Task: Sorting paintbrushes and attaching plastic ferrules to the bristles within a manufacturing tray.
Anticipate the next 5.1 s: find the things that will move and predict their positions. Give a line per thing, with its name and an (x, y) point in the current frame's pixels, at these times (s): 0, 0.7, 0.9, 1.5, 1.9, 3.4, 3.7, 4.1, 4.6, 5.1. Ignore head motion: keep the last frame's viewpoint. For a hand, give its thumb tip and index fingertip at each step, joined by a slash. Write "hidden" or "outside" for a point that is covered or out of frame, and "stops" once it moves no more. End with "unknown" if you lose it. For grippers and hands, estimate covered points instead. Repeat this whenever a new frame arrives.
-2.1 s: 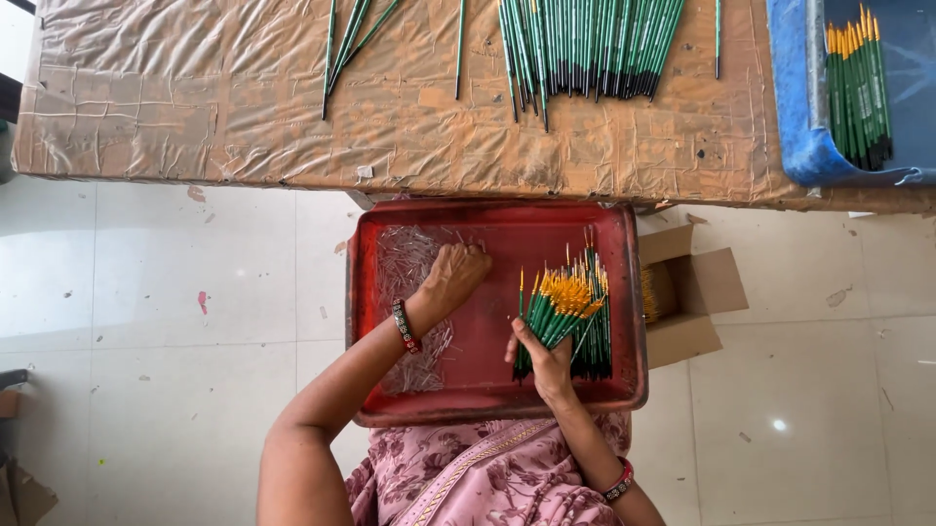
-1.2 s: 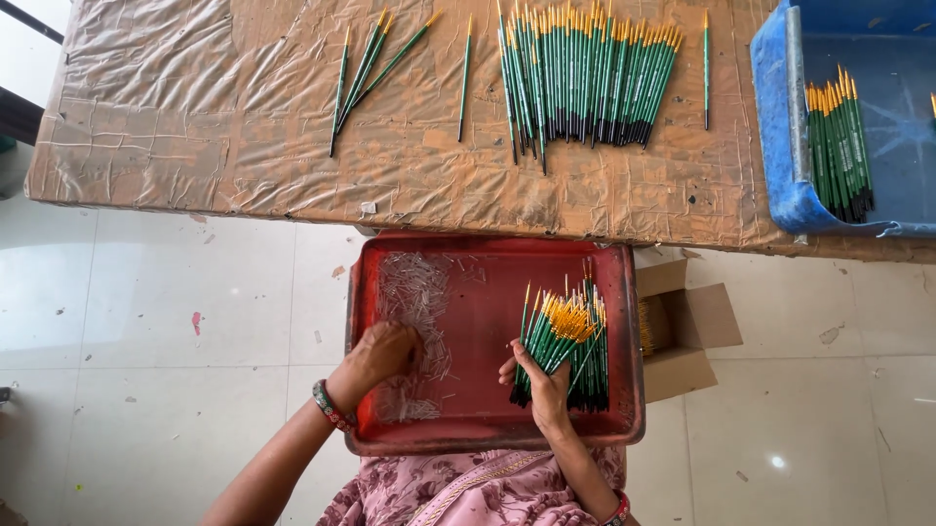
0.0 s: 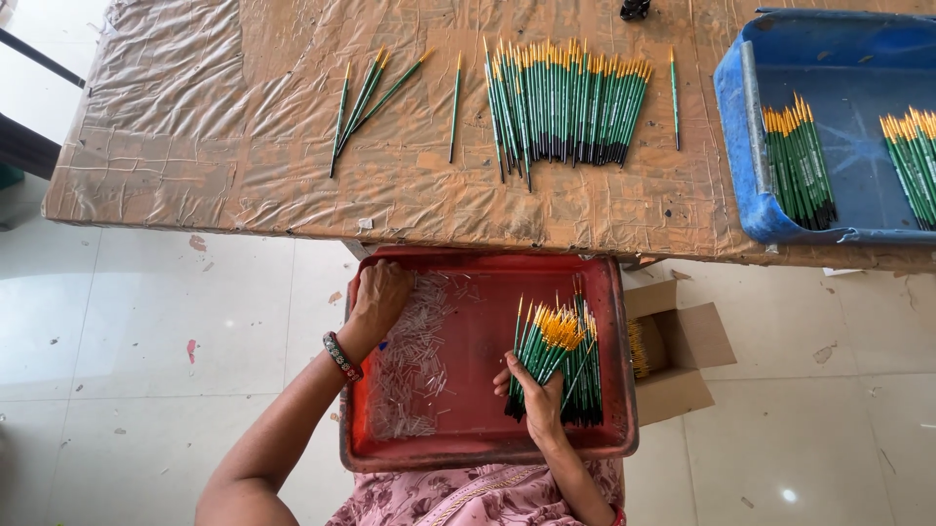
bunch of green paintbrushes: (544, 352) (544, 350) (543, 349) (550, 355) (521, 365) (511, 375) (539, 358) (548, 350) (509, 383) (551, 353)
left hand: (397, 284)/(400, 282) (392, 288)/(396, 288) (391, 289)/(395, 289) (456, 330)/(458, 325) (492, 364)/(503, 363) (496, 373)/(514, 355) (500, 365)/(505, 351) (484, 422)/(492, 418) (473, 422)/(481, 424) (482, 403)/(491, 397)
right hand: (513, 359)/(507, 357) (513, 359)/(508, 356) (513, 358)/(508, 357) (510, 364)/(514, 363) (501, 377)/(504, 353) (499, 385)/(502, 367) (508, 372)/(511, 361) (519, 365)/(515, 366) (495, 407)/(490, 404) (518, 375)/(511, 370)

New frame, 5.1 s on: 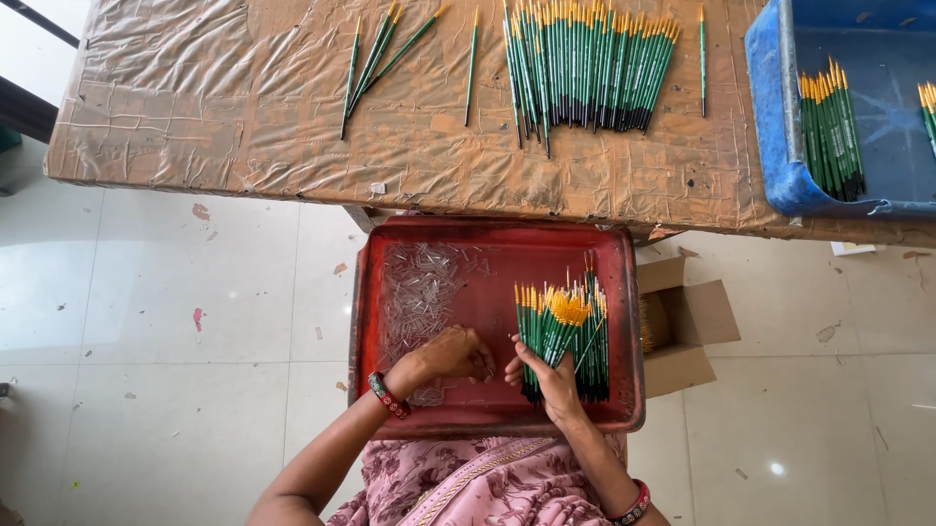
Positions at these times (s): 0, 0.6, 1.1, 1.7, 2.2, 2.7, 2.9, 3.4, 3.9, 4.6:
bunch of green paintbrushes: (553, 329) (568, 328) (573, 329) (594, 337) (591, 362) (577, 347) (597, 336) (597, 355) (577, 346) (592, 344)
single green paintbrush: hidden hidden hidden (553, 324) (542, 338) (517, 327) (529, 331) hidden hidden hidden
handful of clear plastic ferrules: hidden hidden hidden (506, 311) (521, 283) (502, 287) (509, 292) (529, 286) (511, 289) (533, 294)
left hand: (482, 377)/(491, 372) (505, 399)/(513, 397) (461, 383)/(466, 382) (512, 315)/(518, 309) (510, 274)/(527, 272) (515, 288)/(516, 275) (518, 292)/(517, 283) (519, 277)/(534, 276) (524, 287)/(525, 270) (525, 290)/(536, 283)
right hand: (519, 350)/(511, 345) (531, 340)/(526, 334) (538, 337)/(532, 332) (554, 345)/(553, 338) (543, 365)/(548, 355) (546, 343)/(556, 342) (561, 336)/(566, 333) (550, 355)/(561, 346) (544, 347)/(553, 346) (547, 348)/(552, 341)

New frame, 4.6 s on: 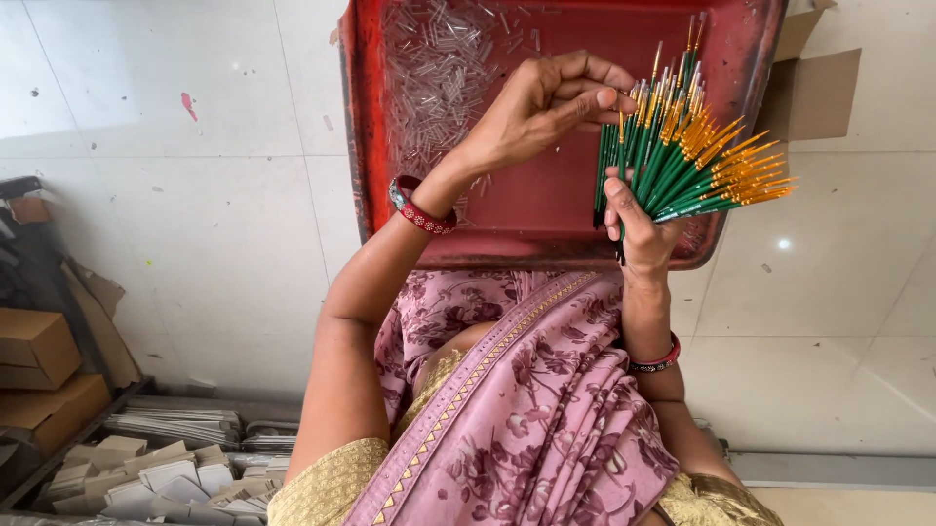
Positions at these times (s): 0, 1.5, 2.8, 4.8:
bunch of green paintbrushes: (684, 178) (692, 178) (689, 161) outside
handful of clear plastic ferrules: (617, 102) (625, 94) (622, 76) hidden
left hand: (607, 97)/(623, 82) (617, 81)/(634, 78) (613, 61)/(633, 58) (529, 190)/(513, 188)
right hand: (617, 180)/(626, 171) (616, 181)/(621, 173) (616, 165)/(621, 157) outside

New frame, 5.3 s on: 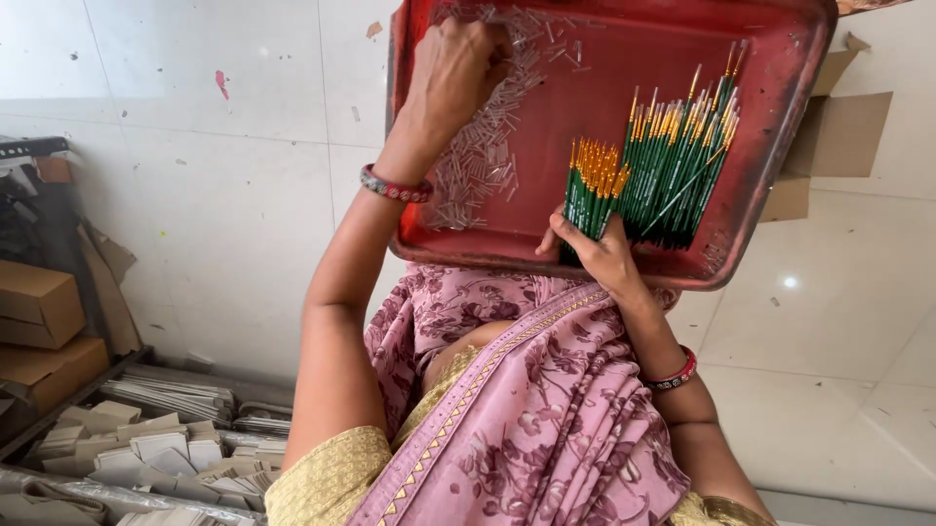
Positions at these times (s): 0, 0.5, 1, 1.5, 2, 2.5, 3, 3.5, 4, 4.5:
bunch of green paintbrushes: (592, 202) (670, 180) (774, 174) (723, 180) (719, 199) (727, 175) (722, 206) (706, 180) (729, 196) (710, 170)
single green paintbrush: hidden hidden hidden hidden hidden hidden (657, 174) (610, 168) (612, 185) hidden
left hand: (504, 61)/(504, 50) (550, 40)/(563, 35) (541, 63)/(542, 53) (637, 95)/(654, 76) (646, 101)/(663, 91) (639, 113)/(640, 100) (659, 87)/(680, 80) (619, 106)/(626, 73) (653, 74)/(680, 68) (637, 102)/(642, 60)
right hand: (558, 215)/(555, 219) (625, 186)/(615, 193) (725, 171)/(726, 164) (651, 186)/(650, 180) (645, 201)/(651, 192) (668, 175)/(671, 165) (645, 198)/(661, 197) (666, 175)/(680, 176) (655, 197)/(663, 190) (668, 165)/(685, 158)

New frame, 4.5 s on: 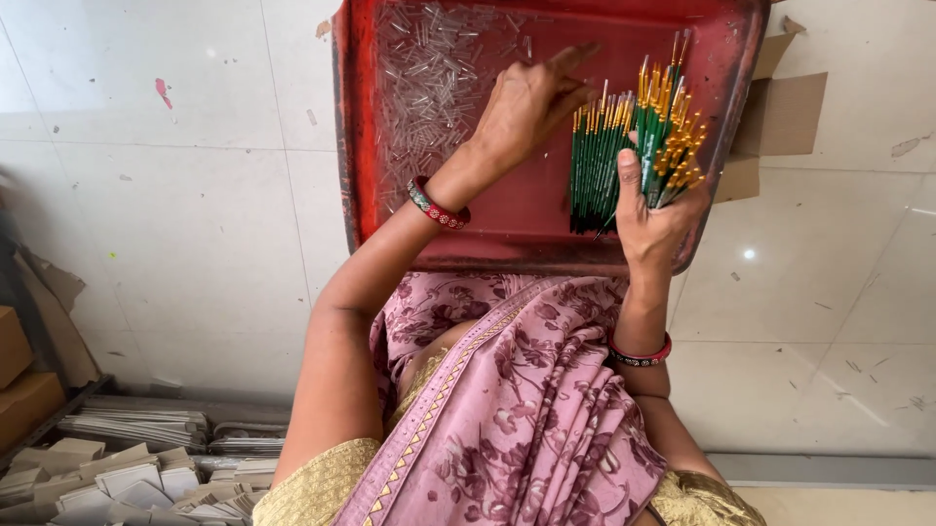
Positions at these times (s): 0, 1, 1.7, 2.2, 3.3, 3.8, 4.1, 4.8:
bunch of green paintbrushes: (665, 153) (650, 179) (643, 152) (659, 153) (728, 114) (624, 135) (574, 133) (624, 122)
left hand: (590, 89)/(591, 46) (603, 93)/(603, 92) (607, 138)/(611, 121) (615, 128)/(616, 123) (621, 124)/(624, 135) (421, 22)/(426, 23) (425, 24)/(430, 28) (413, 21)/(418, 25)
right hand: (625, 151)/(641, 143) (605, 176)/(601, 180) (602, 156)/(591, 159) (619, 152)/(614, 149) (621, 141)/(628, 124) (571, 146)/(568, 160) (528, 148)/(525, 168) (578, 133)/(562, 140)

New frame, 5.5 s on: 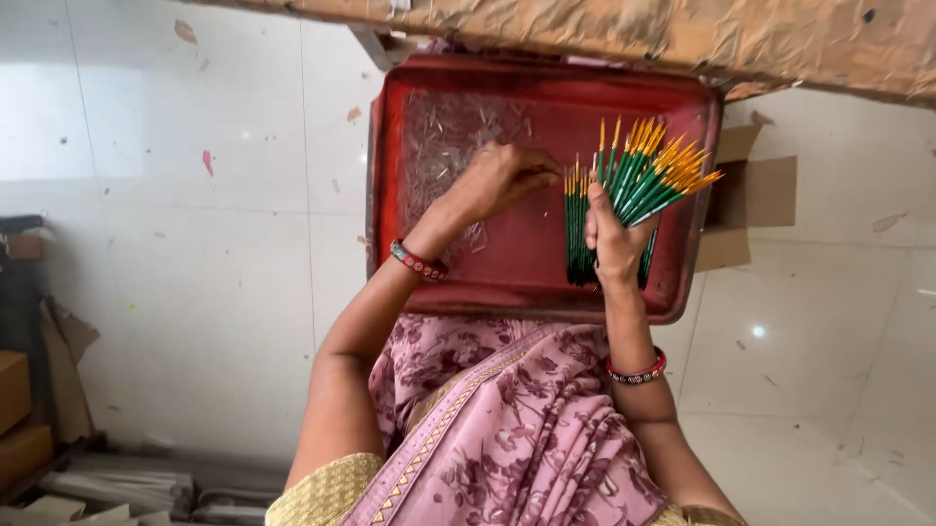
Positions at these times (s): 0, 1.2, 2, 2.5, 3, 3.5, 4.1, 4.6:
bunch of green paintbrushes: (643, 181) (659, 225) (651, 212) (669, 225) (620, 211) (633, 206) (588, 220) (661, 204)
left hand: (551, 176)/(553, 167) (586, 152)/(590, 134) (577, 163)/(579, 142) (594, 145)/(613, 140) (552, 141)/(540, 111) (466, 156)/(469, 147) (493, 152)/(493, 159) (543, 147)/(546, 137)
right hand: (594, 188)/(595, 180) (603, 228)/(607, 221) (612, 209)/(624, 204) (604, 232)/(608, 224) (614, 209)/(622, 222) (596, 209)/(598, 220) (556, 240)/(548, 250) (621, 209)/(615, 199)

